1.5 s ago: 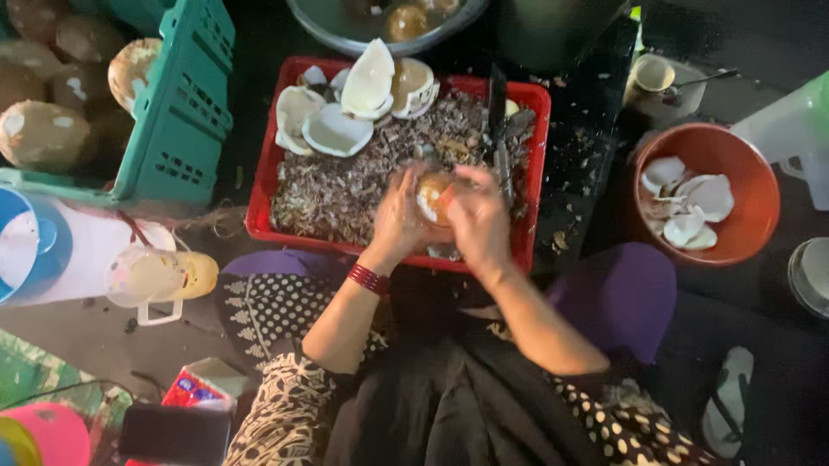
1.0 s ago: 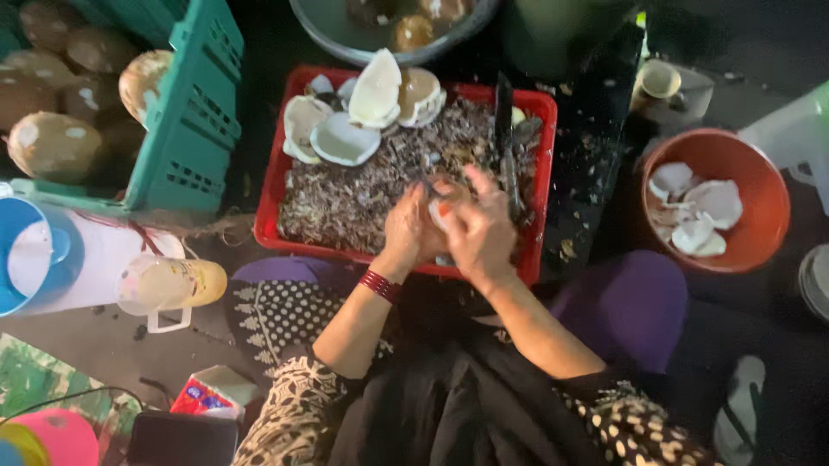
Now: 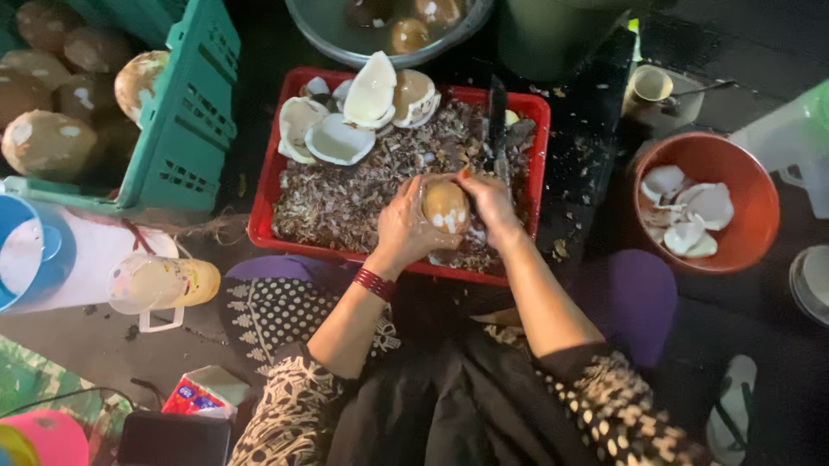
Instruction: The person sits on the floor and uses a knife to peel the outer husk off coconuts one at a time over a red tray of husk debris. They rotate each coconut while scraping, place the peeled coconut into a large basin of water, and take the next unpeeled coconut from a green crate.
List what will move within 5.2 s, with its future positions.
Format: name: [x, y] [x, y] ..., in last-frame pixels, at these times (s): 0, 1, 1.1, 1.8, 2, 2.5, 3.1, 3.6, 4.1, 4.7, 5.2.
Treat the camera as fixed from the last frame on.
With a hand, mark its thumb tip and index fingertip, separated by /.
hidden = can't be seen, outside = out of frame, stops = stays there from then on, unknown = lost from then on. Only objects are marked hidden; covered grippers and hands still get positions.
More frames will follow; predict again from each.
small dark-handled peeling knife: hidden [448, 172] [446, 174] [420, 198] [413, 204] [434, 166] hidden hidden hidden [405, 202] [406, 200]
left hand: [458, 234]/[437, 180] [452, 231]/[431, 178] [452, 222]/[430, 174] [450, 239]/[431, 184] [448, 220]/[430, 168] [452, 237]/[425, 175] [450, 228]/[444, 173] [456, 235]/[436, 182] [457, 239]/[431, 176] [457, 221]/[437, 171] [456, 235]/[438, 176]
right hand: [455, 168]/[442, 175] [453, 181]/[449, 180] [446, 200]/[446, 195] [447, 182]/[435, 189] [440, 209]/[441, 196] [455, 196]/[451, 206] [468, 181]/[462, 179] [451, 173]/[439, 173] [468, 180]/[459, 189] [438, 206]/[440, 197] [450, 188]/[446, 193]

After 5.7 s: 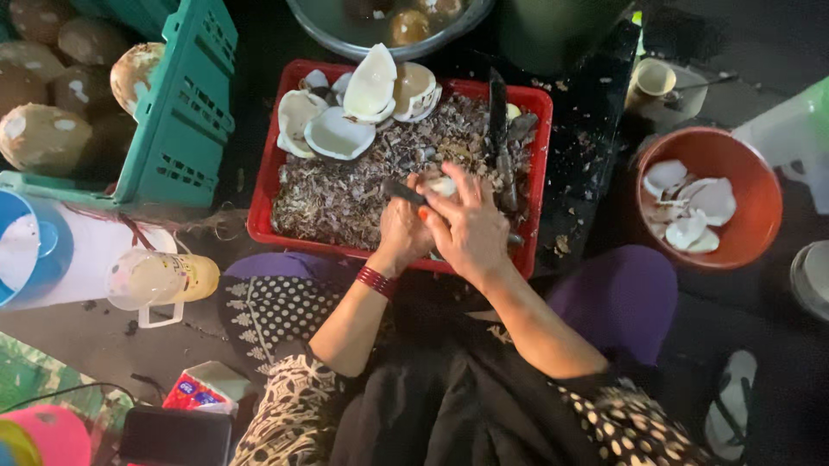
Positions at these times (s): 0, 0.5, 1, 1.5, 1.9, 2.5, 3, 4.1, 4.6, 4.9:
coconut with patchy brown skin and white flesh: [439, 197] [437, 208] [440, 204] [447, 203] [446, 208] [440, 200] [449, 210] [443, 204] [438, 198] [446, 210]
small dark-handled peeling knife: [408, 194] [479, 186] [477, 181] [475, 176] [470, 171] [461, 163] [477, 165] hidden [406, 197] hidden
left hand: [460, 222]/[436, 171] [458, 248]/[431, 173] [456, 228]/[442, 177] [450, 229]/[435, 168] [454, 231]/[438, 173] [455, 226]/[439, 171] [442, 228]/[441, 176] [458, 225]/[438, 175] [460, 232]/[449, 177] [451, 240]/[444, 177]
right hand: [457, 192]/[453, 191] [485, 171]/[467, 173] [452, 182]/[446, 181] [476, 180]/[463, 180] [471, 186]/[466, 190] [455, 181]/[449, 180] [476, 176]/[469, 178] [462, 187]/[454, 177] [447, 205]/[450, 203] [468, 184]/[463, 191]

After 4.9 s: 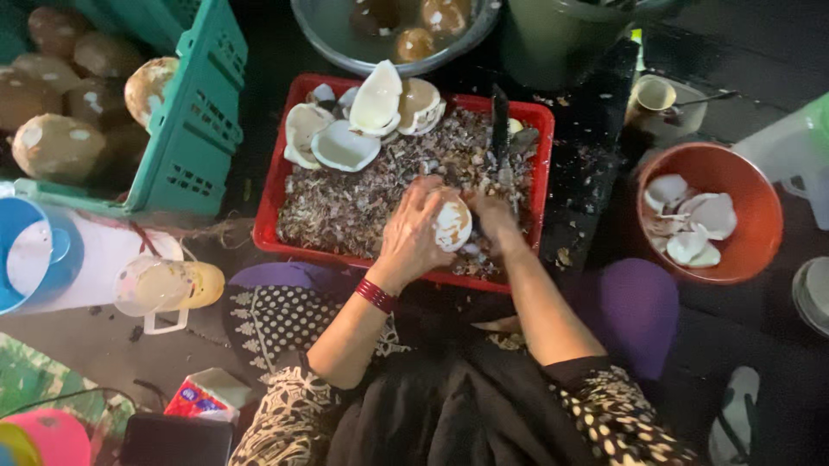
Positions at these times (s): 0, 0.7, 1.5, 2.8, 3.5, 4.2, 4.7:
small dark-handled peeling knife: hidden hidden hidden hidden hidden [445, 170] [470, 189]
left hand: [453, 252]/[446, 190] [460, 243]/[437, 185] [461, 240]/[447, 188] [459, 248]/[439, 188] [459, 254]/[433, 187] [462, 253]/[443, 190] [467, 245]/[420, 192]
right hand: [470, 196]/[465, 203] [451, 213]/[449, 213] [463, 188]/[459, 195] [453, 200]/[450, 200] [481, 190]/[470, 193] [453, 196]/[452, 205] [473, 198]/[467, 194]

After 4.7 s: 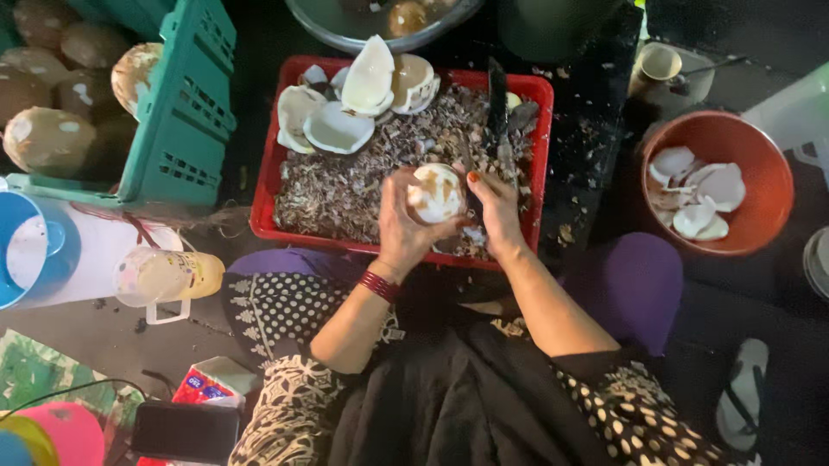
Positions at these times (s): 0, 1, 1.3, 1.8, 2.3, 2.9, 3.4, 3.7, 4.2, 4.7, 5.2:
coconut with patchy brown skin and white flesh: [435, 194] [446, 196] [442, 191] [440, 199] [442, 197] [447, 199] [446, 196] [447, 197] [438, 197] [446, 199] [400, 170]
small dark-handled peeling knife: [469, 168] [451, 149] [461, 151] [478, 154] [469, 156] [460, 157] [456, 165] [453, 169] [449, 177] [508, 152] hidden
left hand: [466, 225]/[417, 172] [463, 227]/[440, 167] [466, 220]/[429, 167] [462, 232]/[411, 174] [458, 216]/[439, 170] [461, 230]/[439, 167] [464, 223]/[438, 166] [461, 221]/[438, 165] [461, 230]/[430, 164] [457, 233]/[453, 170] [356, 153]/[392, 134]
right hand: [472, 177]/[466, 173] [453, 182]/[453, 195] [458, 180]/[457, 178] [478, 163]/[465, 157] [463, 184]/[458, 187] [465, 167]/[457, 174] [457, 170]/[446, 174] [463, 178]/[454, 189] [456, 187]/[455, 186] [500, 165]/[509, 152] [504, 146]/[519, 138]

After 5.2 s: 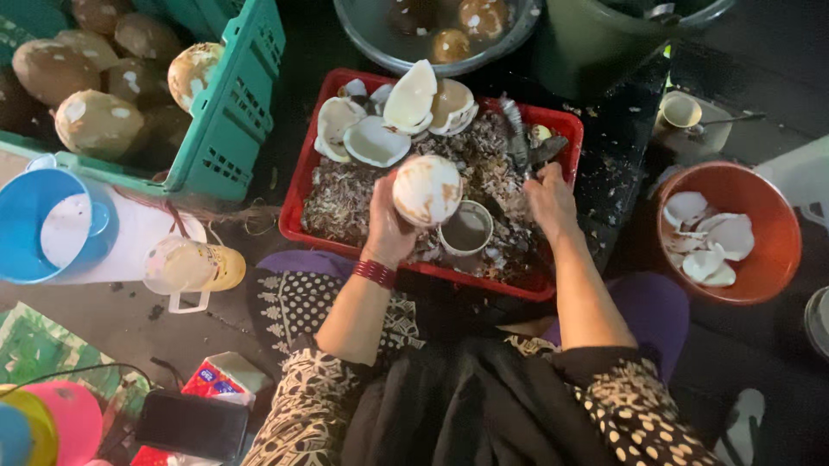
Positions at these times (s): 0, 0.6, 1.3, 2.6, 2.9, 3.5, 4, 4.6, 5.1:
coconut with patchy brown skin and white flesh: [426, 190] [424, 183] [422, 189] [12, 178] outside [207, 119] [427, 145] [428, 164] [469, 194]
long black-bladed knife: [519, 149] [436, 195] [437, 201] [69, 168] [76, 169] [212, 146] [603, 231] hidden hidden
left hand: [387, 169]/[422, 154] [383, 164]/[421, 154] [388, 163]/[425, 160] [27, 156]/outside [38, 162]/outside [145, 160]/[173, 115] [388, 142]/[414, 119] [398, 153]/[417, 141] [456, 178]/[459, 159]
right hand: [524, 177]/[540, 170] [472, 237]/[462, 227] [453, 218]/[459, 222] [138, 183]/[165, 194] [141, 187]/[167, 198] [290, 186]/[297, 204] [520, 219]/[499, 225] [480, 199]/[495, 200] [468, 232]/[459, 152]

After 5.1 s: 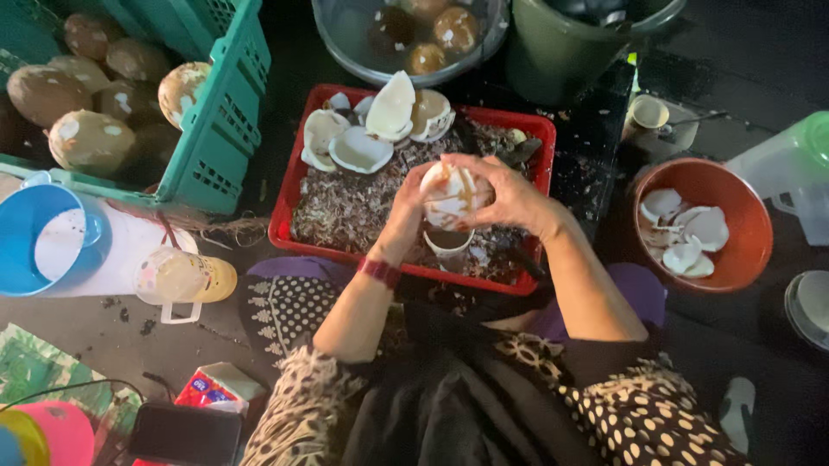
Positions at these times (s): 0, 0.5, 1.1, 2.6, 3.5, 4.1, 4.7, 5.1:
coconut with patchy brown skin and white flesh: [452, 195] [450, 237] [443, 190] [412, 55] [679, 186] hidden hidden hidden
left hand: [439, 181]/[441, 165] [436, 239]/[446, 208] [398, 183]/[413, 156] [385, 64]/[382, 57] [557, 174]/[566, 166] [554, 219]/[572, 197] [523, 207]/[545, 193] [477, 168]/[500, 158]
right hand: [452, 232]/[439, 156] [473, 259]/[452, 213] [456, 215]/[477, 181] [432, 42]/[427, 26] [706, 177]/[681, 156] [438, 80]/[435, 43] [426, 40]/[443, 27] [415, 30]/[434, 12]

